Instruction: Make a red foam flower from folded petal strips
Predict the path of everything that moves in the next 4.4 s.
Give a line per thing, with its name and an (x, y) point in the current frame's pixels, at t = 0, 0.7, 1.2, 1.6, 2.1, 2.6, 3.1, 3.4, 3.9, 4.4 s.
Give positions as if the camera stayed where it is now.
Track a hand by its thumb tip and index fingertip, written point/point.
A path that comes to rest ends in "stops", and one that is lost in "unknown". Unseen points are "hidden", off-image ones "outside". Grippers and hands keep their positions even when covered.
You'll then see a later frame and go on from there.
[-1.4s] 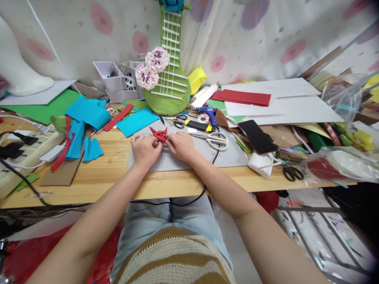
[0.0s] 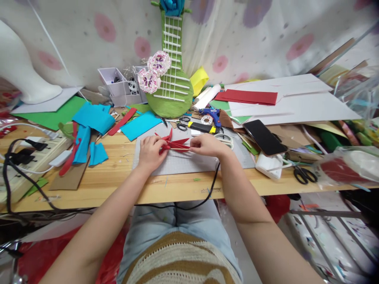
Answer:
red foam flower: (169, 144) (167, 144) (167, 143) (165, 135) stops
thin wooden stick: (182, 148) (175, 141) (179, 135) (171, 138) (172, 136) (171, 136) (164, 142) (164, 143) (166, 144) hidden
left hand: (166, 149)/(166, 146) (165, 148)/(158, 138) (168, 150)/(155, 134) (157, 141)/(151, 130) (171, 152)/(171, 145) (164, 149)/(164, 146) (162, 151)/(161, 139) (160, 150)/(163, 141) (160, 147)/(165, 142) (165, 150)/(168, 147)
right hand: (190, 149)/(193, 152) (180, 137)/(181, 140) (182, 136)/(183, 139) (177, 148)/(181, 150) (174, 143)/(177, 145) (179, 143)/(181, 143) (169, 146)/(170, 143) (169, 145)/(169, 145) stops

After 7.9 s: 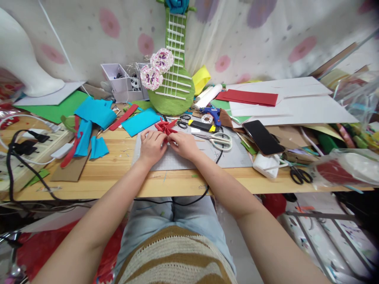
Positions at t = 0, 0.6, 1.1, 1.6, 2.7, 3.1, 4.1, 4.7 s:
right hand: (171, 142)/(168, 142) (169, 140)/(169, 140) (169, 140)/(168, 140) (170, 140)/(168, 141) (169, 141)/(168, 142) (169, 140)/(168, 140) (167, 138)/(167, 139) (165, 136)/(165, 137)

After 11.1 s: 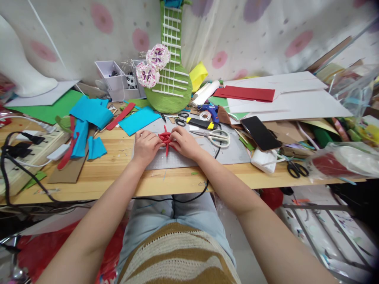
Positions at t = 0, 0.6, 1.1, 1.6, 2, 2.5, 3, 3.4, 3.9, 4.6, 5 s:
red foam flower: (166, 139) (166, 140) (165, 133) (163, 130) (166, 130) (164, 132) (166, 138) (167, 140) (167, 133) (167, 132) (167, 135)
left hand: (166, 141)/(161, 145) (163, 141)/(161, 145) (168, 141)/(164, 142) (163, 139)/(163, 142) (164, 138)/(164, 141) (164, 139)/(163, 141) (165, 141)/(161, 142) (167, 142)/(163, 144) (170, 142)/(168, 141) (169, 141)/(168, 139) (165, 139)/(165, 136)

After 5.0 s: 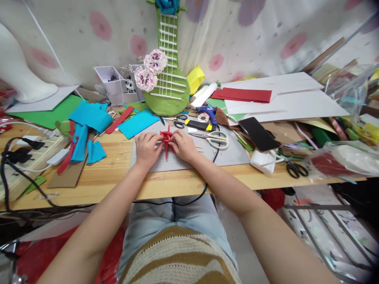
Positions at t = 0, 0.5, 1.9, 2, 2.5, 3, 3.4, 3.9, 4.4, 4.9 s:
thin wooden stick: hidden hidden hidden hidden hidden (177, 140) (179, 141) (179, 138) (181, 137) (184, 131)
left hand: (164, 142)/(164, 139) (166, 144)/(164, 148) (167, 146)/(166, 148) (167, 145)/(166, 147) (166, 144)/(165, 144) (148, 140)/(152, 132) (154, 142)/(154, 136) (162, 140)/(156, 127) (161, 145)/(159, 127) (166, 145)/(165, 135)
right hand: (170, 142)/(169, 142) (169, 144)/(169, 147) (168, 145)/(170, 149) (169, 144)/(170, 148) (170, 144)/(168, 144) (182, 139)/(184, 140) (188, 140)/(190, 140) (187, 137)/(190, 138) (187, 136)/(190, 137) (190, 131)/(191, 131)

